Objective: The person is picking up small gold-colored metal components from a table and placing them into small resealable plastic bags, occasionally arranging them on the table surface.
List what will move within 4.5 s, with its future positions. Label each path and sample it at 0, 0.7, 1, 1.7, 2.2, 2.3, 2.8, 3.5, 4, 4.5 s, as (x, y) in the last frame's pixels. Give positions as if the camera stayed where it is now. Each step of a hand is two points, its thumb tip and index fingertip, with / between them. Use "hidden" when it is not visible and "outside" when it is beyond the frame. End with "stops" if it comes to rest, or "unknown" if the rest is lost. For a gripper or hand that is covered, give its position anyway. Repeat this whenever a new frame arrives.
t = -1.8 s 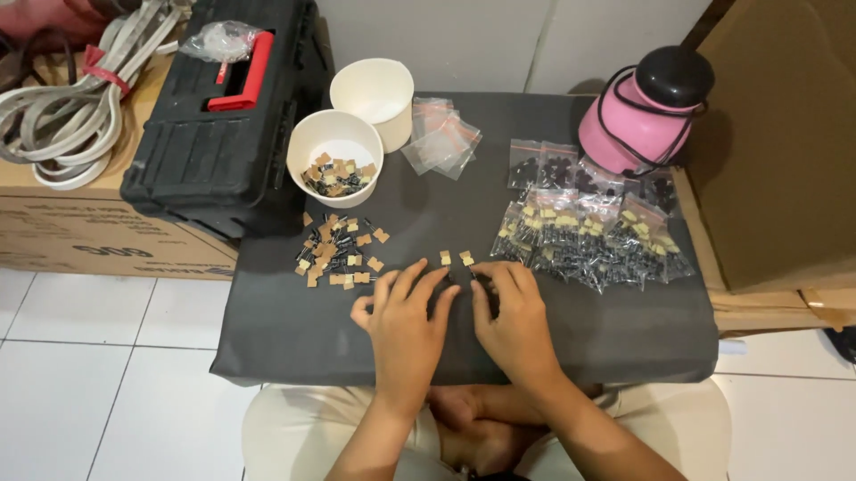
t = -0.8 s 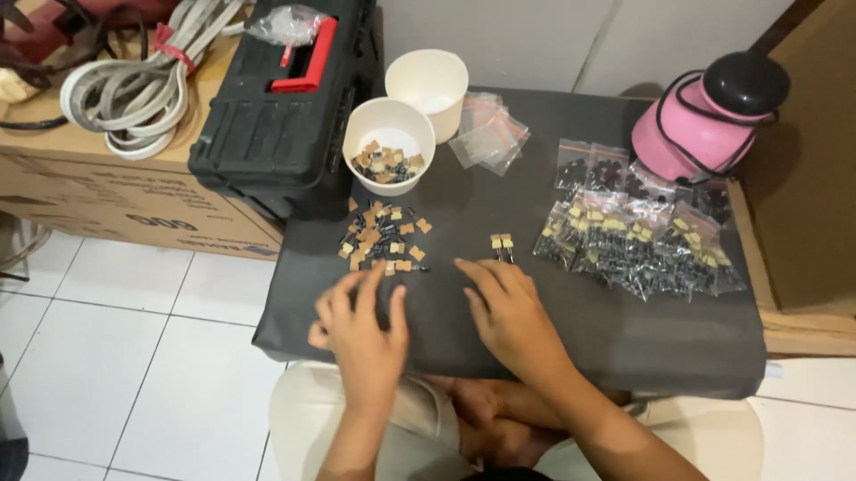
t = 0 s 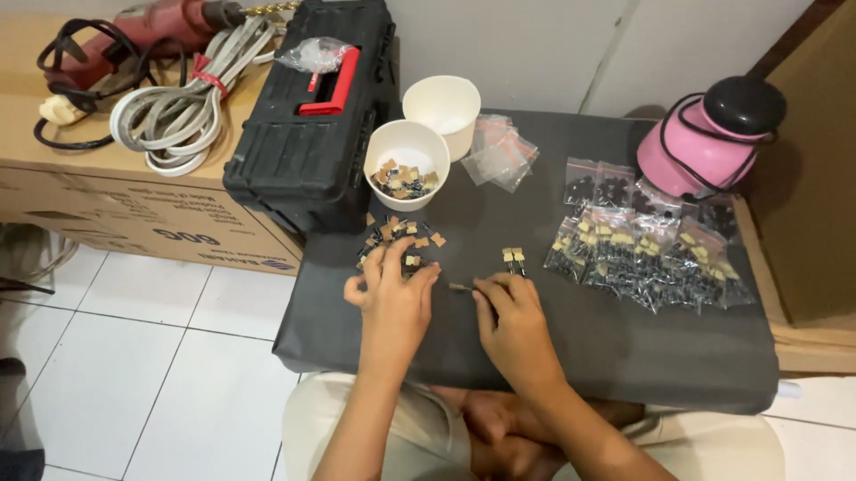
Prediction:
small gold component: (412, 262) (489, 287) (490, 283) (515, 266) stops
small gold component: (465, 289) (524, 295) (521, 292) (524, 264) stops
small gold component: hidden hidden hidden hidden hidden hidden (394, 273) (436, 286) (451, 293) (507, 307)
small gold component: hidden hidden hidden hidden hidden hidden (425, 264) (488, 313) (503, 317) (538, 319)
left hand: (431, 279)/(434, 274) (494, 282)/(493, 281) (487, 303)/(491, 295) (522, 294)/(500, 261) (397, 293)/(388, 276) (393, 286)/(385, 274) (394, 277)/(391, 279) (434, 287)/(435, 284) (451, 288)/(456, 283) (521, 327)/(525, 323)
right hand: (478, 293)/(476, 288) (534, 297)/(527, 295) (534, 313)/(526, 302) (535, 291)/(531, 271) (428, 289)/(410, 256) (416, 276)/(408, 255) (434, 260)/(429, 257) (505, 311)/(498, 303) (512, 321)/(505, 320) (535, 330)/(542, 313)

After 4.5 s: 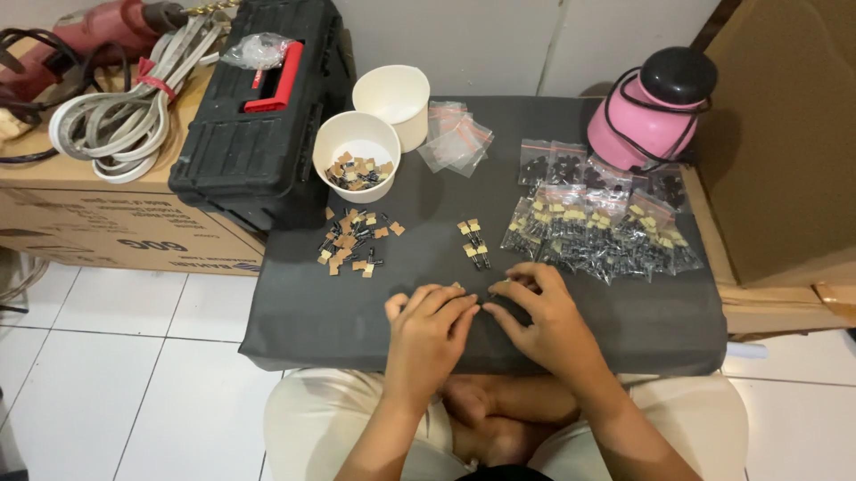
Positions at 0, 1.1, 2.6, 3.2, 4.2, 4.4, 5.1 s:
small gold component: (457, 287) (486, 262) hidden (472, 255) stops
small gold component: (490, 297) (495, 262) (484, 258) stops
small gold component: hidden hidden (383, 269) (459, 288) (489, 282) (489, 271) (486, 271)
small gold component: hidden hidden (408, 271) (488, 303) (503, 279) (499, 274) (485, 275)
left hand: (472, 306)/(476, 302) (487, 285)/(481, 259) (364, 273)/(385, 268) (455, 304)/(454, 301) (497, 302)/(491, 295) (494, 295)/(491, 282) (459, 300)/(433, 265)
right hand: (490, 308)/(494, 290) (497, 285)/(500, 256) (429, 277)/(414, 273) (509, 318)/(498, 302) (517, 302)/(508, 291) (513, 292)/(502, 281) (484, 293)/(487, 272)

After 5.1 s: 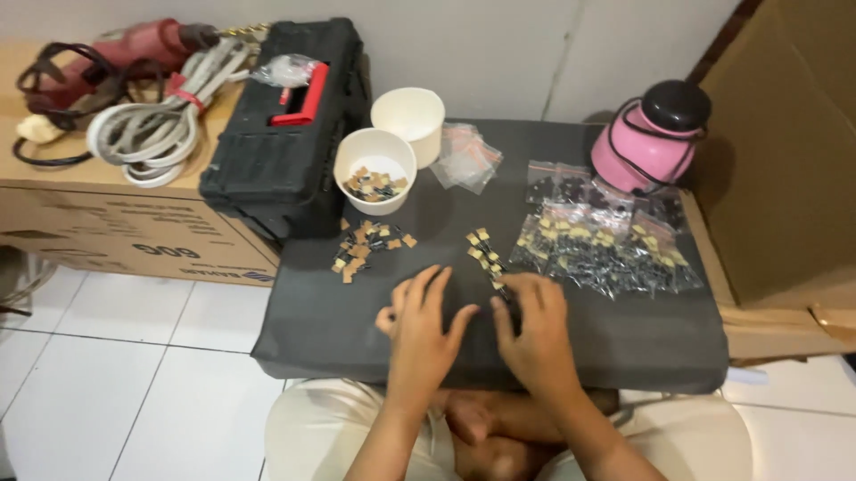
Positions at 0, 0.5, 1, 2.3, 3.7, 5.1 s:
small gold component: hidden hidden (440, 306) (535, 277) (532, 283) (525, 302)
left hand: (473, 306)/(449, 272) (393, 260)/(387, 247) (394, 256)/(384, 256) (448, 269)/(486, 249) (381, 295)/(380, 271) (519, 331)/(513, 327)
right hand: (498, 300)/(502, 280) (415, 273)/(413, 254) (452, 308)/(439, 304) (556, 278)/(536, 276) (541, 288)/(545, 284) (541, 311)/(547, 304)

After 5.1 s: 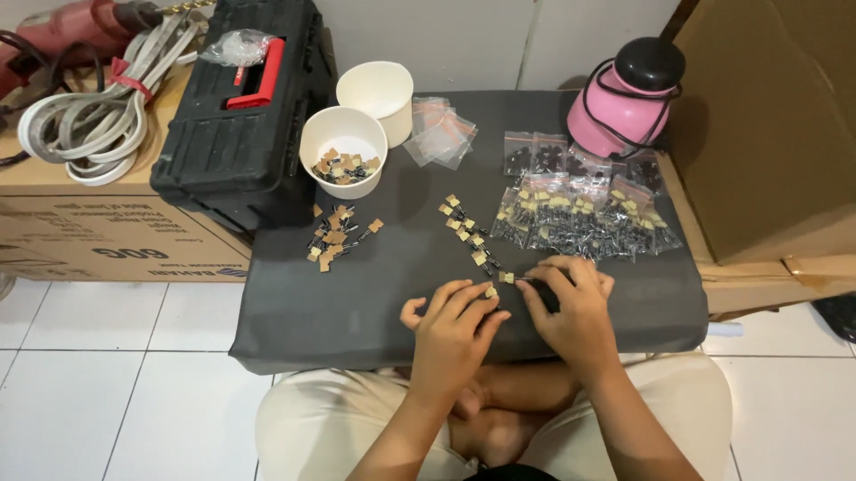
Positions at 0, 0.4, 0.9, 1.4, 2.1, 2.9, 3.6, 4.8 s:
small clear zip bag: hidden hidden hidden hidden (439, 128) (464, 116) (466, 107) (469, 117)
small gold component: (507, 278) (503, 278) (493, 266) (486, 263) stops
small gold component: (491, 291) (489, 279) (487, 269) stops
left hand: (502, 308)/(495, 304) (502, 299)/(496, 289) (501, 289)/(481, 278) (510, 277)/(483, 230) (446, 147)/(442, 141) (466, 130)/(466, 129) (474, 133)/(466, 131) (467, 146)/(470, 148)
right hand: (523, 286)/(529, 279) (519, 287)/(517, 280) (524, 286)/(514, 274) (529, 286)/(518, 274) (538, 282)/(526, 274) (535, 206)/(529, 189) (482, 131)/(499, 105) (487, 145)/(486, 145)

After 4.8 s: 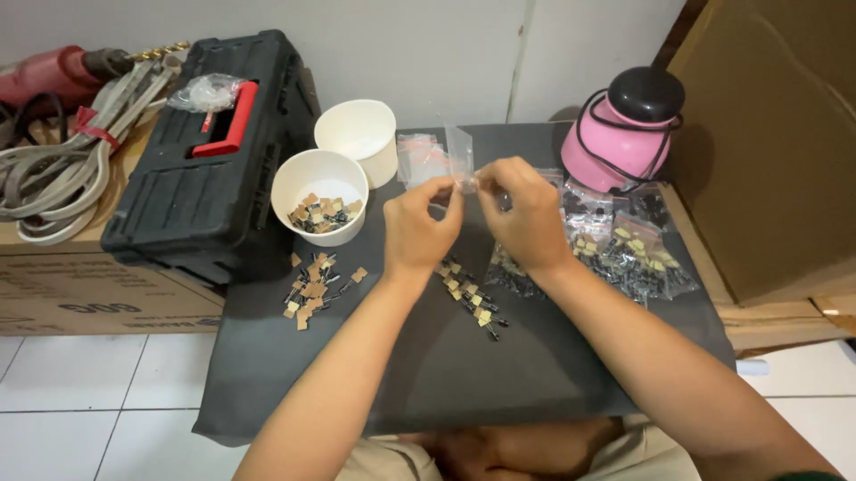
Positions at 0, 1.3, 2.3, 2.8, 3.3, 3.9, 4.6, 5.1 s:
small clear zip bag: (460, 158) (448, 182) (446, 181) (441, 175) (442, 176) (455, 186) (468, 169) (473, 168)
small gold component: (444, 244) (444, 244) (444, 244) (444, 244) (457, 233) (466, 180) hidden hidden
left hand: (459, 189)/(462, 190) (460, 194)/(462, 151) (472, 211)/(467, 178) (454, 181)/(436, 139) (452, 185)/(435, 142) (464, 202)/(465, 158) (454, 191)/(469, 173) (462, 196)/(448, 152)
right hand: (482, 186)/(480, 187) (472, 193)/(458, 183) (499, 195)/(462, 193) (455, 233)/(449, 225) (461, 239)/(463, 230) (475, 178)/(469, 178) (489, 163)/(488, 165) (500, 158)/(499, 159)

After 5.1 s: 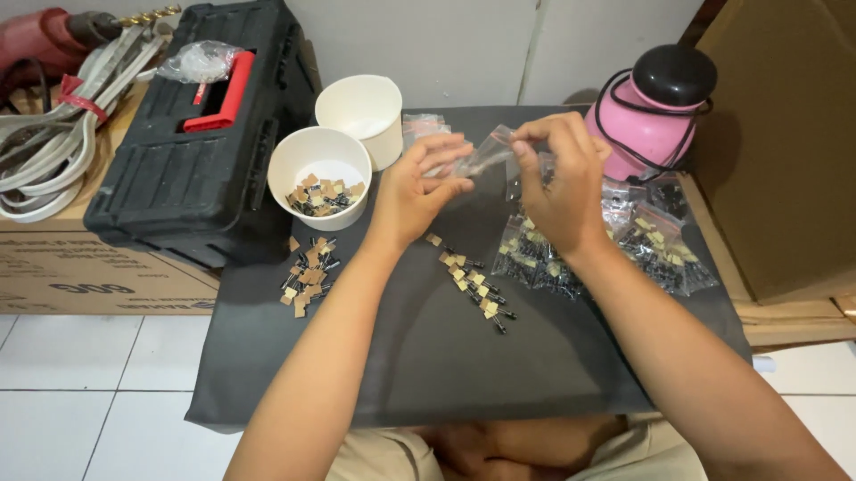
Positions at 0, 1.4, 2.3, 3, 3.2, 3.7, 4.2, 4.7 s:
small clear zip bag: (487, 152) (488, 169) (491, 163) (466, 174) (452, 167) (450, 164) (463, 174) (465, 187)
small gold component: (433, 239) (433, 239) (433, 239) (433, 239) (433, 239) (454, 227) (493, 154) (476, 174)
left hand: (474, 182)/(460, 134) (483, 197)/(474, 178) (465, 215)/(483, 184) (459, 155)/(479, 151) (438, 140)/(462, 135) (436, 147)/(453, 138) (464, 164)/(471, 148) (473, 176)/(479, 159)
right hand: (517, 142)/(516, 143) (508, 150)/(506, 152) (522, 139)/(516, 144) (484, 168)/(495, 155) (454, 230)/(453, 224) (453, 236)/(454, 215) (498, 149)/(502, 143) (477, 169)/(480, 165)

